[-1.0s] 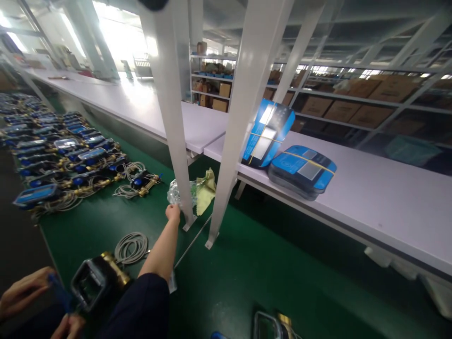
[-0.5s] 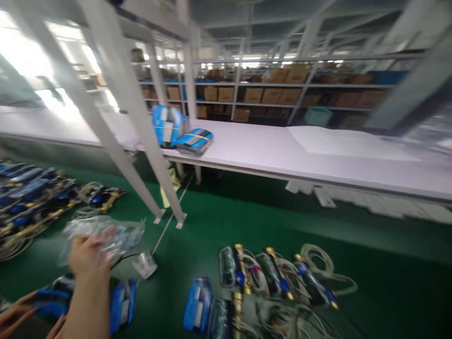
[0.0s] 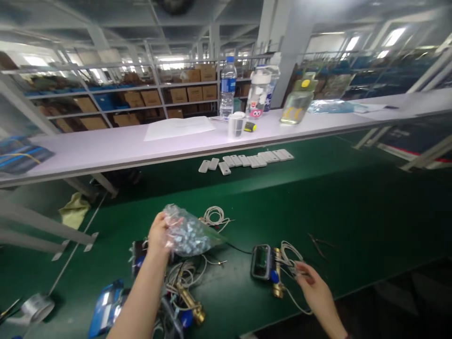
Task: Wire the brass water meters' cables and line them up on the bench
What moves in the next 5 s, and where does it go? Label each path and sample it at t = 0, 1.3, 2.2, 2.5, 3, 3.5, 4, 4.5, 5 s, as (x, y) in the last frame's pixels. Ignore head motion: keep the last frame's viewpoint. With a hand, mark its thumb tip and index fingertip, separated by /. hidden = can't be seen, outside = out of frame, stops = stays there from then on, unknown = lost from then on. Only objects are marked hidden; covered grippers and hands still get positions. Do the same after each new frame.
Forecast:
clear plastic bag of small parts: (186, 234) (255, 214) (267, 220) stops
brass water meter with coiled grey cable: (272, 267) (275, 266) (266, 267) (285, 274) (267, 266) (259, 269) stops
left hand: (174, 220)/(168, 216) (278, 278)/(274, 263) (251, 266)/(255, 248) (274, 245)/(268, 230) (277, 274)/(283, 279) (268, 287)/(270, 296) (270, 281)/(272, 287) (269, 294)/(271, 303) (266, 297)/(268, 305)
right hand: (298, 274)/(295, 266) (241, 222)/(241, 220) (265, 211)/(262, 211) (284, 232)/(274, 228) (284, 263)/(271, 254) (289, 247)/(285, 252) (277, 263)/(273, 267) (259, 240)/(257, 243) (259, 241)/(258, 244)

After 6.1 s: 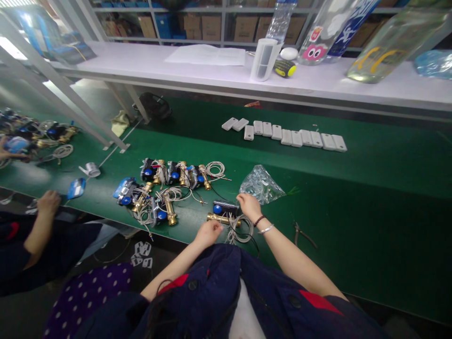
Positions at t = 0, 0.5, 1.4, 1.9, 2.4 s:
left hand: (221, 228)/(221, 232) (221, 228)/(222, 232) (229, 217)/(227, 217) (233, 218)/(232, 217) (238, 223)/(238, 223)

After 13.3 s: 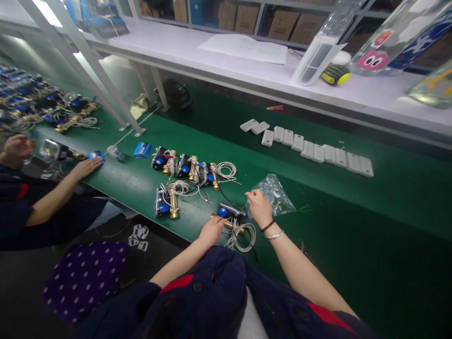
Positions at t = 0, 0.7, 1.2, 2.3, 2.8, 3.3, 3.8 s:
brass water meter with coiled grey cable: (231, 219) (230, 218) (234, 219) (240, 227) stops
left hand: (223, 225)/(227, 220) (225, 217)/(226, 219) (217, 216)/(218, 216) (231, 218)/(230, 221) (231, 218)/(230, 221) (232, 215)/(234, 213) (230, 206)/(231, 213)
right hand: (252, 198)/(245, 196) (237, 207)/(233, 209) (239, 211)/(236, 207) (237, 215)/(235, 215) (235, 218)/(233, 216) (232, 219)/(234, 214) (230, 215)/(230, 217)

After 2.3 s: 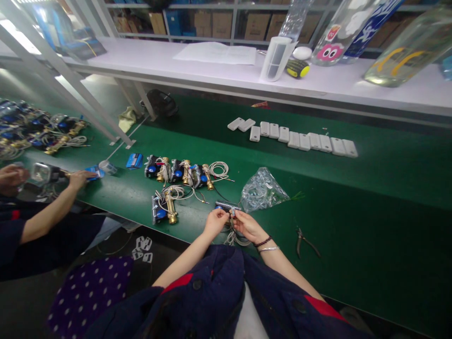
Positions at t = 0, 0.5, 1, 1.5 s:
left hand: (227, 215)/(227, 218) (228, 215)/(227, 218) (228, 213)/(230, 210) (225, 204)/(227, 211)

